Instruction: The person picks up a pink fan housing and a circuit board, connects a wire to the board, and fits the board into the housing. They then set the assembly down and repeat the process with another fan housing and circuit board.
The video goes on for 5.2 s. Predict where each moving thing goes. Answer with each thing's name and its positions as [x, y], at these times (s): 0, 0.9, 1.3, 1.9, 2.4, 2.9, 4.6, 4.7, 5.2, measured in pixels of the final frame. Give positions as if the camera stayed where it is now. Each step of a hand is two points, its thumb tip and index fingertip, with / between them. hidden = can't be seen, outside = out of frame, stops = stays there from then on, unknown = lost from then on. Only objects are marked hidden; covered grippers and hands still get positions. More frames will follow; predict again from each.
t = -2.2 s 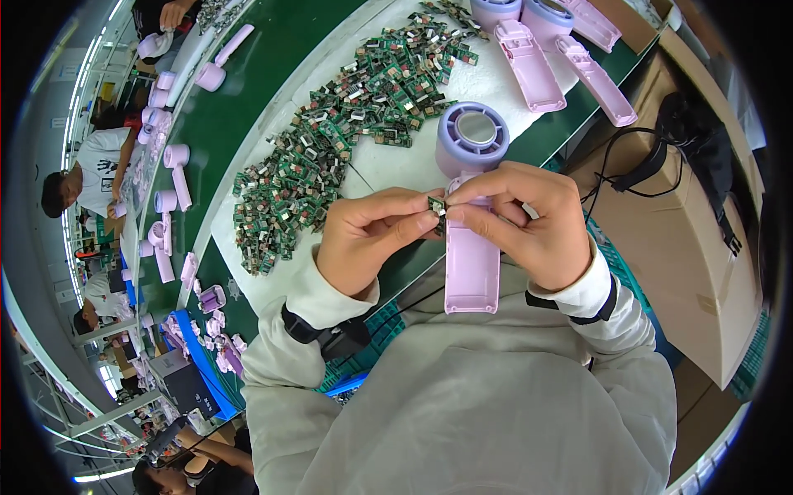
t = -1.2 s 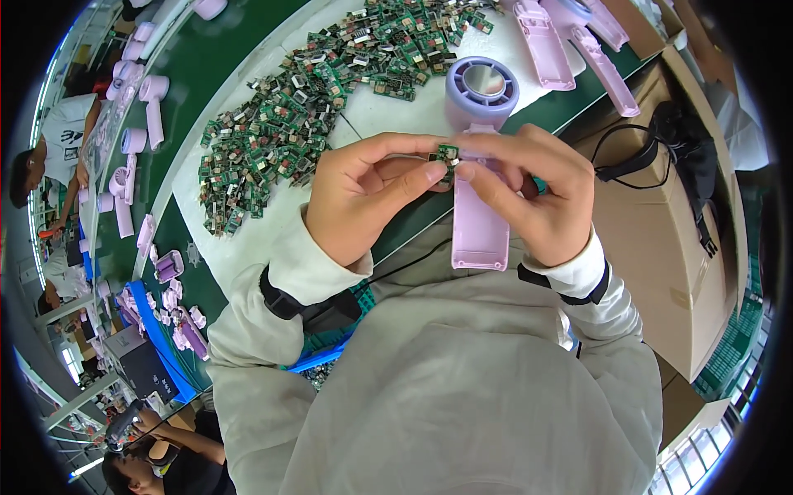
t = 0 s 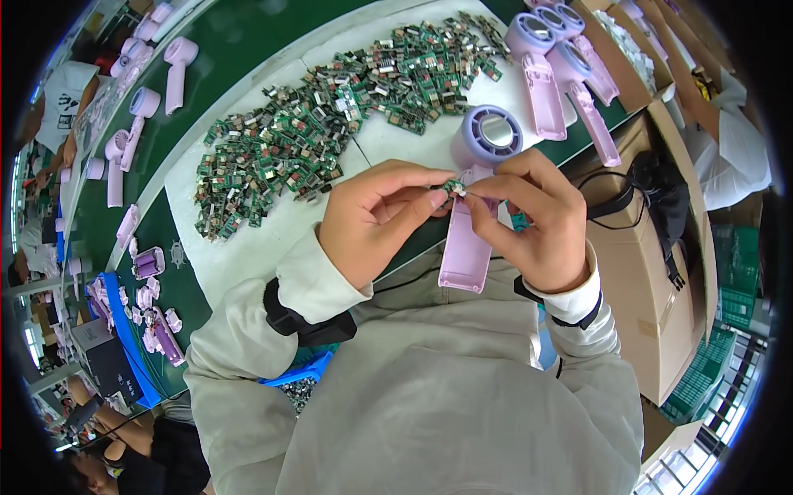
pink fan housing: [475, 217] [466, 195] [466, 198] outside outside stops
small green circuit board: [454, 188] [465, 190] [453, 196] [444, 70] outside stops
pink fan housing: [177, 72] [177, 72] [177, 72] [219, 34] [232, 24] [247, 12] [469, 181] [467, 178] [456, 186]
small green circuit board: hidden hidden hidden hidden hidden hidden [402, 123] [402, 122] [402, 182]
left hand: [433, 200]/[447, 178] [439, 211]/[461, 180] [456, 231]/[465, 147] outside [239, 44]/[214, 38] [239, 26]/[249, 32] [385, 131]/[393, 113] [380, 130]/[389, 116] [383, 193]/[377, 167]
right hand: [477, 202]/[477, 188] [462, 205]/[468, 196] [469, 198]/[477, 185] [465, 174]/[468, 159] [453, 166]/[453, 153] [457, 175]/[457, 159] [447, 192]/[446, 181] [445, 195]/[446, 182] [444, 201]/[438, 188]

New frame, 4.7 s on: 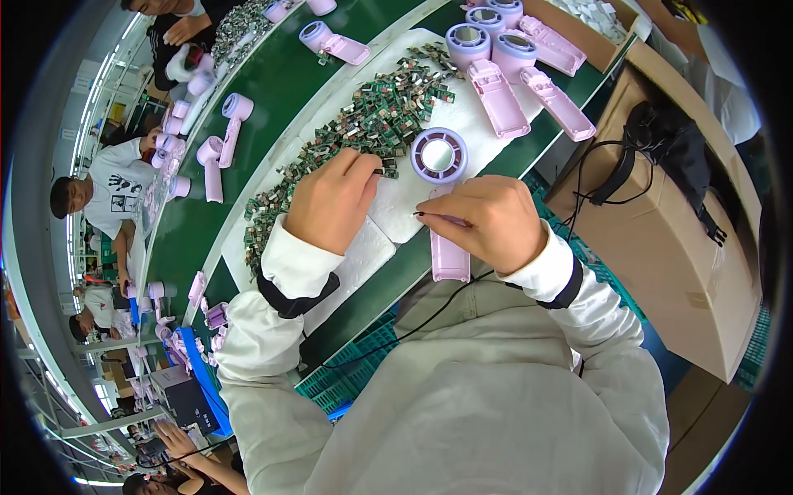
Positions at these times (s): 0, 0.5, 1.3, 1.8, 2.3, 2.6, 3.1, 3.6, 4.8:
pink fan housing: [444, 202] [438, 211] [437, 211] [438, 217] [441, 217] [438, 214] [440, 216] [436, 222] [447, 221]
small green circuit board: [387, 168] [389, 220] hidden hidden [390, 296] [358, 242] [388, 233] [360, 227] [410, 226]
left hand: [371, 180]/[374, 167] [375, 233]/[366, 213] [390, 309]/[390, 293] [432, 331]/[428, 315] [365, 310]/[397, 286] [372, 241]/[384, 227] [403, 233]/[398, 221] [375, 235]/[371, 205] [400, 239]/[404, 212]
right hand: [433, 221]/[431, 210] [434, 226]/[427, 217] [427, 224]/[422, 213] [432, 223]/[424, 209] [434, 226]/[427, 212] [428, 222]/[425, 210] [430, 227]/[427, 216] [432, 238]/[423, 226] [440, 230]/[433, 220]

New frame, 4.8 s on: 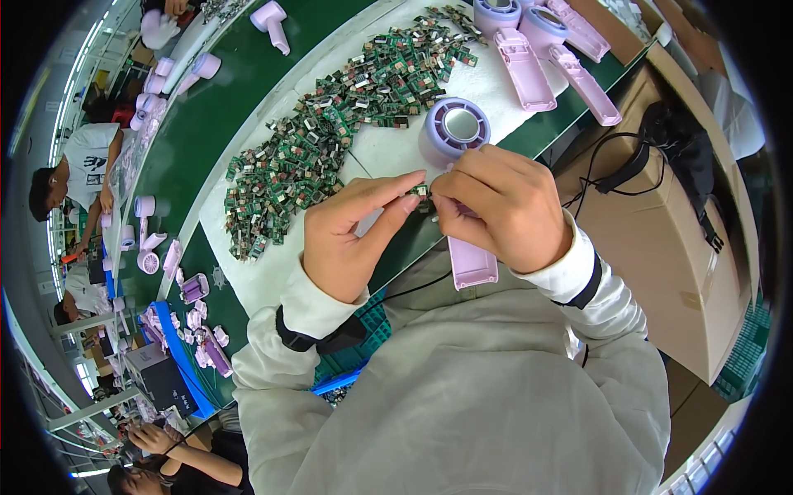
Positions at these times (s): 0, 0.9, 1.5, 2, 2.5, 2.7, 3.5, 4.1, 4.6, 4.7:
pink fan housing: [463, 192] [457, 214] [463, 207] [439, 211] [442, 211] [442, 213] [426, 214] [415, 238] [413, 207] [413, 210]
small green circuit board: [419, 194] [428, 188] [420, 186] [431, 187] [430, 190] [429, 191] [392, 184] [370, 218] [372, 205] [374, 209]
left hand: [406, 208]/[414, 179] [407, 207]/[414, 171] [408, 197]/[418, 163] [404, 203]/[421, 171] [408, 209]/[420, 175] [405, 209]/[419, 174] [382, 206]/[386, 168] [373, 235]/[360, 205] [372, 231]/[358, 199] [371, 232]/[350, 194]
right hand: [452, 201]/[449, 190] [446, 207]/[441, 192] [463, 196]/[456, 180] [458, 195]/[451, 182] [456, 195]/[452, 179] [455, 192]/[451, 180] [430, 184]/[417, 173] [397, 212]/[389, 202] [397, 211]/[394, 201] [401, 215]/[396, 203]

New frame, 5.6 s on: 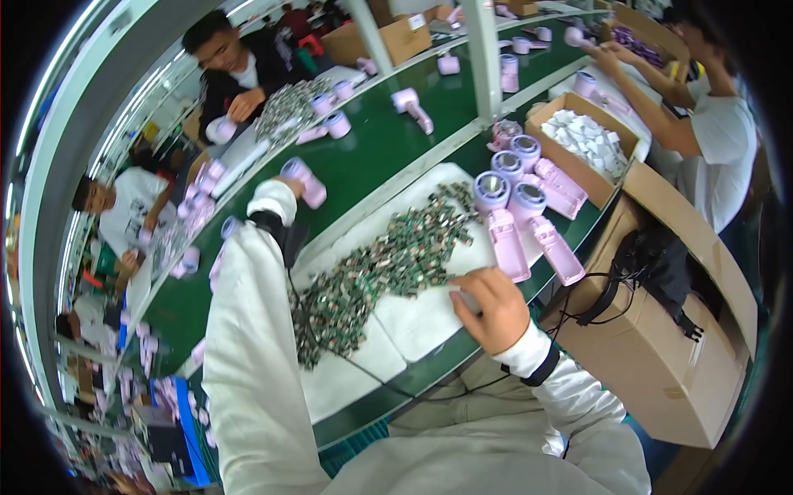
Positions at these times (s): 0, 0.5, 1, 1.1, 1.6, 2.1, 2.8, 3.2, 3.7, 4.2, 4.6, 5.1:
pink fan housing: [304, 182] [359, 160] [359, 160] [359, 160] [359, 160] [359, 160] [359, 160] [359, 160] hidden hidden hidden hidden
small green circuit board: [360, 236] [344, 177] [344, 177] [344, 177] [344, 177] [344, 177] [344, 177] [344, 177] hidden hidden hidden hidden
pink fan housing: [413, 109] [434, 100] [427, 95] [426, 160] [435, 348] [429, 357] [437, 357] [445, 357] [444, 358] [436, 358] [434, 361] [430, 365]
small green circuit board: hidden hidden hidden hidden hidden hidden hidden [350, 266] [416, 353] [420, 354] [429, 350] [422, 348]
left hand: [308, 188]/[298, 170] [447, 119]/[430, 115] [393, 141]/[385, 131] [380, 221]/[373, 214] [434, 379]/[418, 378] [412, 360]/[405, 353] [357, 270]/[343, 265] [355, 287]/[353, 272] [407, 362]/[413, 340] [408, 368]/[419, 345] [418, 362]/[425, 340] [413, 352]/[422, 335]
right hand: [461, 298]/[460, 285] [459, 312]/[458, 301] [468, 306]/[469, 296] [471, 308]/[475, 295] [454, 341]/[451, 313] [432, 358]/[425, 337] [431, 361]/[429, 352] [435, 362]/[432, 351] [434, 361]/[433, 349] [433, 366]/[434, 358] [450, 358]/[446, 344] [441, 366]/[424, 355]

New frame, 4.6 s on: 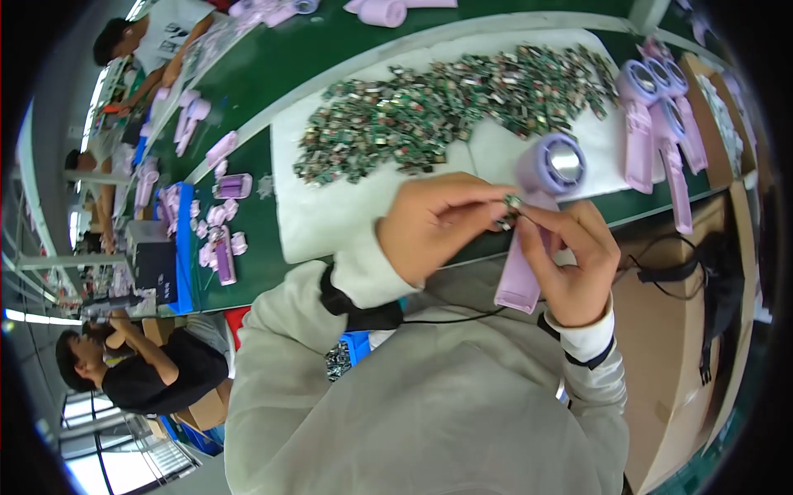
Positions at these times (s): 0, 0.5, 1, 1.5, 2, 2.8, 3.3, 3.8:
pink fan housing: [535, 223] [529, 226] [534, 213] [532, 212] [536, 216] [525, 209] [516, 198] [494, 184]
small green circuit board: [509, 208] [499, 202] [502, 193] [502, 198] [507, 198] [509, 193] [491, 186] [461, 146]
left hand: [490, 217]/[508, 193] [489, 203]/[503, 186] [494, 198]/[506, 184] [494, 198]/[506, 180] [494, 205]/[507, 184] [487, 207]/[511, 183] [493, 203]/[515, 169] [470, 157]/[488, 113]
right hand: [529, 229]/[534, 209] [520, 235]/[511, 210] [515, 227]/[516, 208] [528, 215]/[535, 204] [529, 214]/[533, 202] [520, 224]/[526, 201] [534, 212]/[533, 183] [572, 218]/[573, 196]

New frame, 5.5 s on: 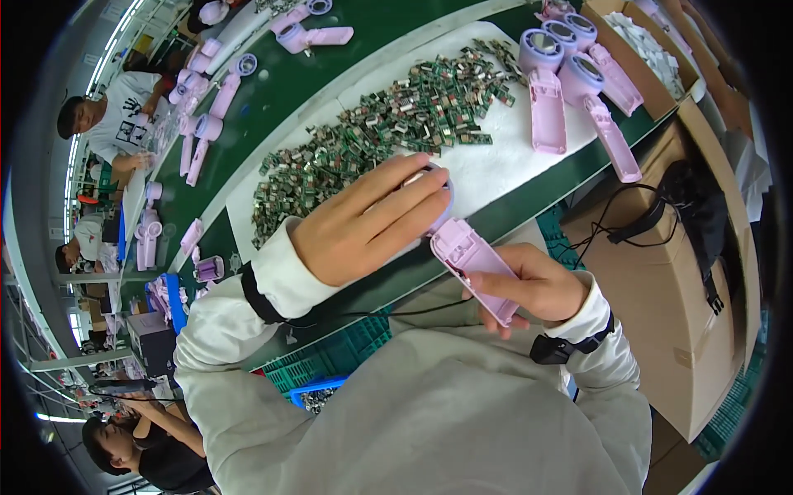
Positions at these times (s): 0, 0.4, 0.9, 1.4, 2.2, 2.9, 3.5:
pink fan housing: [456, 241] [454, 227] [445, 228] [454, 224] [450, 229] stops
small green circuit board: hidden [386, 197] [364, 223] [439, 301] [405, 235] [409, 223] [402, 226]
left hand: [398, 225]/[447, 186] [364, 216]/[377, 188] [367, 236]/[369, 213] [432, 310]/[445, 293] [406, 248]/[409, 228] [408, 253]/[412, 236] [406, 245]/[399, 202]
right hand: [471, 282]/[455, 299] [458, 268]/[457, 279] [445, 248]/[448, 231] [443, 241]/[437, 230] [434, 240]/[431, 225] [435, 246]/[432, 233] [438, 249]/[430, 233]

